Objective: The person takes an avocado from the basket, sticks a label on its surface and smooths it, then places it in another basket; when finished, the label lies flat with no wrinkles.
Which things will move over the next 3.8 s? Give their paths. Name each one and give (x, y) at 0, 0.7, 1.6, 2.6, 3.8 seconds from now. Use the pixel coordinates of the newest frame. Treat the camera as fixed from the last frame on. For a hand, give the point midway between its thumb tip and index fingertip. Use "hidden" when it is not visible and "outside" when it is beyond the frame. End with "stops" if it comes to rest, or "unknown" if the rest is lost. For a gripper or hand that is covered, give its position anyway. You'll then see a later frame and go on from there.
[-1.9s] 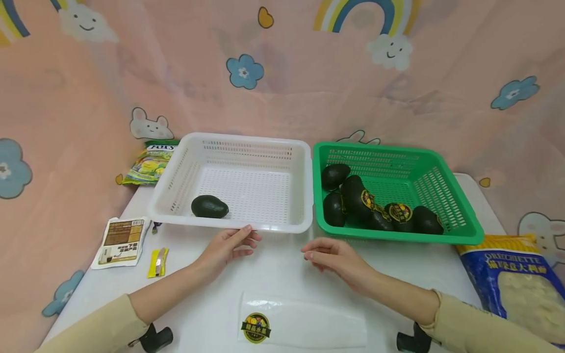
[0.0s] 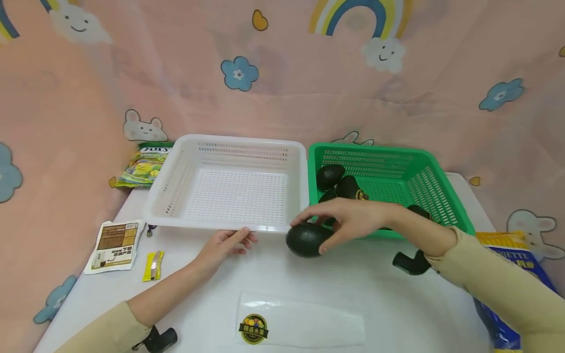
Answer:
dark green avocado: (309, 239) (313, 272) stops
round black and yellow label: (253, 329) (253, 329) (279, 311) (296, 285) (314, 271)
white label backing sheet: (301, 321) (301, 321) (317, 328) (317, 322) (320, 322)
left hand: (254, 234) (255, 236) (279, 313) (279, 296) (315, 267)
right hand: (306, 239) (309, 272) (291, 307) (303, 277) (325, 266)

